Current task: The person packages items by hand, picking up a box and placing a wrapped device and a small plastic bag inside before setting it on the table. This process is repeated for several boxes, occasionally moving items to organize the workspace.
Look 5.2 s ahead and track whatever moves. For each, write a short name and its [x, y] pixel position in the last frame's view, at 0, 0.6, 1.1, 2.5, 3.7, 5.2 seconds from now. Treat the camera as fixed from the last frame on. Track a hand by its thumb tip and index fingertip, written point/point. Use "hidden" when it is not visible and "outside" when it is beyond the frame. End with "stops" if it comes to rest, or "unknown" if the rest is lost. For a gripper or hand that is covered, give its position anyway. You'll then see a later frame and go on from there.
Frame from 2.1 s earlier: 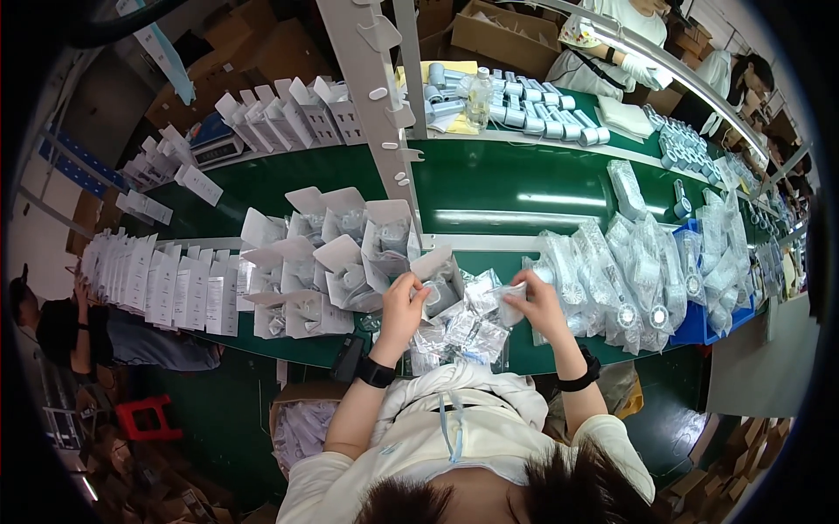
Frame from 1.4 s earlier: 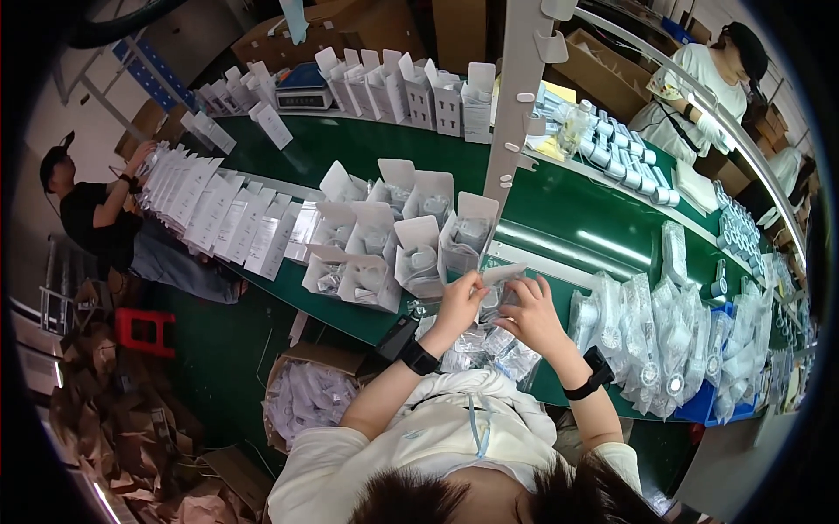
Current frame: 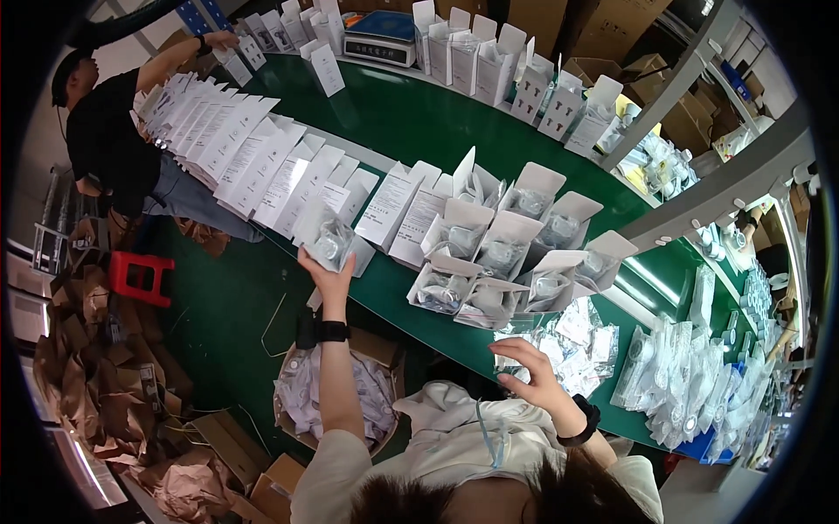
white cardboard box: [389, 206] [392, 193] [367, 104] [605, 305] [593, 328] [549, 382]
bubble-wrapped device: [703, 296] [703, 296] [703, 296] [674, 285] hidden [491, 388]
left hand: [348, 257]/[298, 244] [407, 169]/[394, 153] [372, 91]/[336, 87] [602, 343]/[594, 306] [577, 341]/[577, 336] [508, 433]/[496, 370]
right hand: [501, 379]/[494, 352] [504, 371]/[502, 348] [534, 387]/[542, 364] [705, 268]/[703, 257] [629, 347]/[639, 327] [554, 425]/[602, 352]

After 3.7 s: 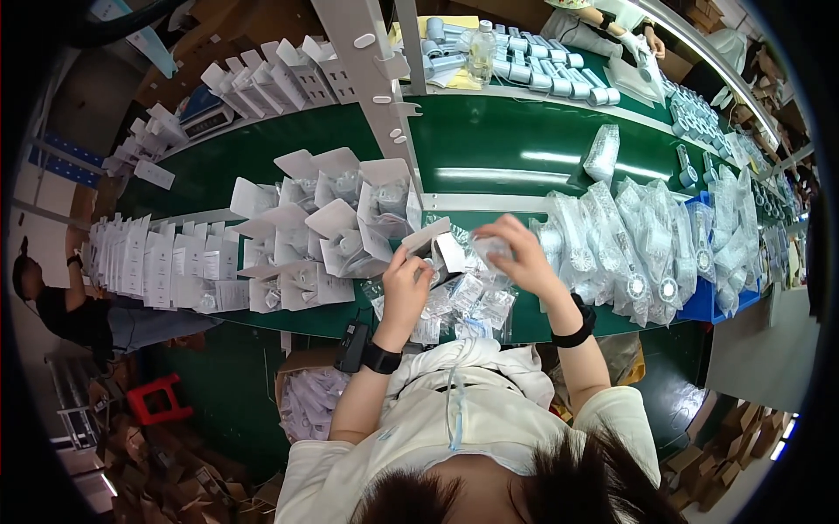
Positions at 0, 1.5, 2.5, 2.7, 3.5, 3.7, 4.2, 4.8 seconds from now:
white cardboard box: [434, 253] [187, 335] [208, 205] stops
white cardboard box: [275, 242] [275, 242] [275, 242] [275, 242] [211, 241] [430, 264] [469, 239] [461, 240]
bubble-wrapped device: hidden [232, 352] [226, 202] [226, 205] hidden hidden hidden hidden
bubble-wrapped device: [602, 153] [602, 153] [602, 153] [602, 153] [602, 153] [539, 149] [546, 153] [504, 203]
left hand: [429, 273]/[424, 269] [257, 386]/[188, 337] [234, 233]/[223, 216] [273, 232]/[265, 232] [236, 322]/[189, 289] [414, 327]/[369, 255] [467, 273]/[436, 220] [474, 264]/[454, 220]
right hand: [494, 251]/[485, 226] [360, 374]/[323, 291] [365, 298]/[352, 276] [361, 304]/[347, 283] [516, 194]/[519, 176] [539, 143]/[562, 127] [552, 144]/[559, 124] [489, 232]/[528, 211]

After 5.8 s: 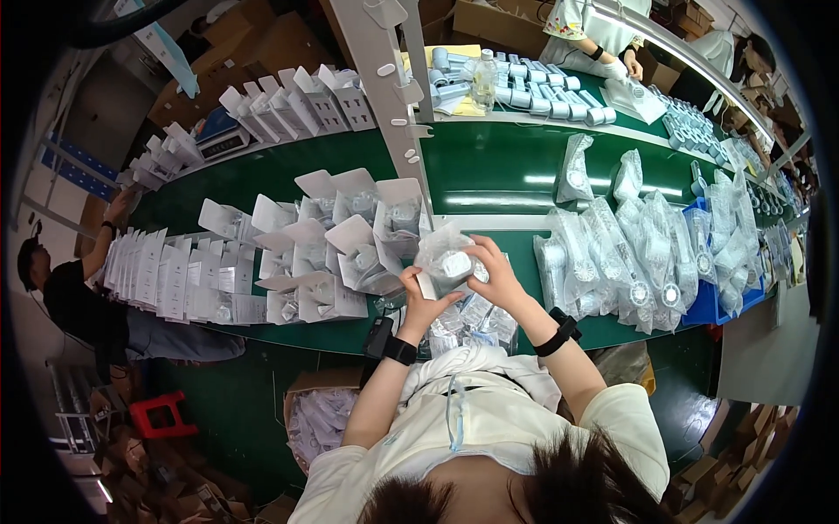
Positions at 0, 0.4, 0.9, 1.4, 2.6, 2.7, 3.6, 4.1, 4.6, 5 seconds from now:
white cardboard box: [442, 271] [453, 267] [461, 273] [452, 261] [462, 261] [462, 261] [488, 285] [158, 348] [202, 231] [255, 226]
bubble-wrapped device: [448, 257] [456, 278] [464, 280] [453, 268] [461, 266] [461, 266] [487, 291] [162, 367] [200, 233] [253, 229]
small plastic accessory bag: hidden hidden [500, 287] [522, 301] [526, 241] [507, 249] hidden hidden hidden hidden
left hand: [460, 292]/[422, 267] [469, 294]/[435, 270] [462, 293]/[453, 279] [454, 267]/[443, 262] [459, 263]/[450, 259] [459, 262]/[449, 259] [473, 287]/[466, 281] [197, 396]/[141, 364] [209, 252]/[191, 217] [254, 250]/[247, 219]
right hand: [468, 276]/[459, 248] [489, 272]/[488, 254] [494, 277]/[496, 261] [523, 292]/[528, 284] [532, 253]/[531, 241] [524, 258]/[522, 245] [484, 319]/[493, 261] [388, 352]/[361, 298] [390, 318]/[380, 298] [391, 331]/[380, 309]

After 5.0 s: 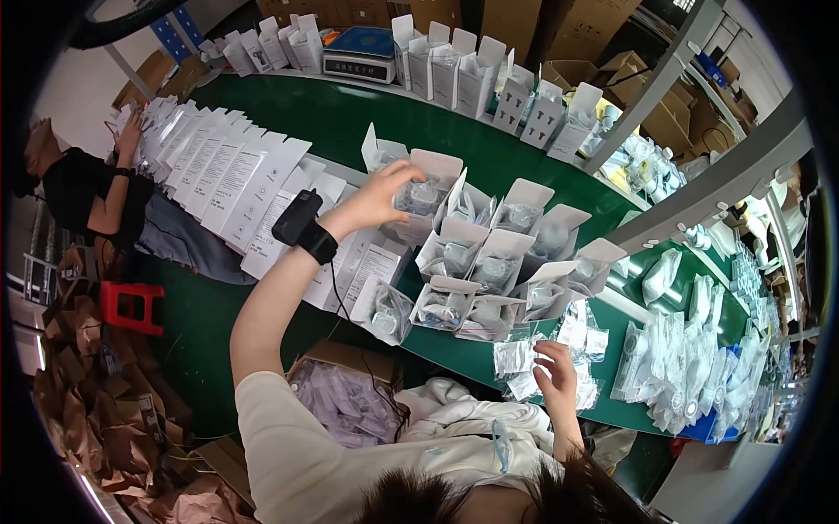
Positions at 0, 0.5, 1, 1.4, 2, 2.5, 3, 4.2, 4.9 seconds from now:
white cardboard box: hidden [275, 233] [249, 154] [588, 368] [585, 347] [623, 334] [623, 300] [626, 302] [645, 301]
bubble-wrapped device: [629, 254] [629, 254] [629, 254] [629, 254] [591, 227] [659, 291] [641, 288] [632, 303] [645, 305]
bunch of bubble-wrapped devices: hidden hidden [697, 293] [697, 293] [697, 293] [697, 293] [697, 293] [681, 292] [649, 285]
left hand: [408, 218]/[421, 180] [403, 218]/[413, 184] [243, 177]/[213, 137] [581, 422]/[581, 351] [601, 384]/[572, 343] [630, 359]/[614, 319] [617, 328]/[617, 295] [610, 326]/[613, 307] [643, 287]/[633, 266]
right hand: [534, 372]/[537, 350] [528, 373]/[530, 354] [525, 376]/[530, 352] [603, 395]/[591, 343] [575, 237]/[578, 233] [653, 301]/[653, 296] [651, 280]/[664, 270] [679, 276]/[696, 271] [660, 283]/[657, 284]

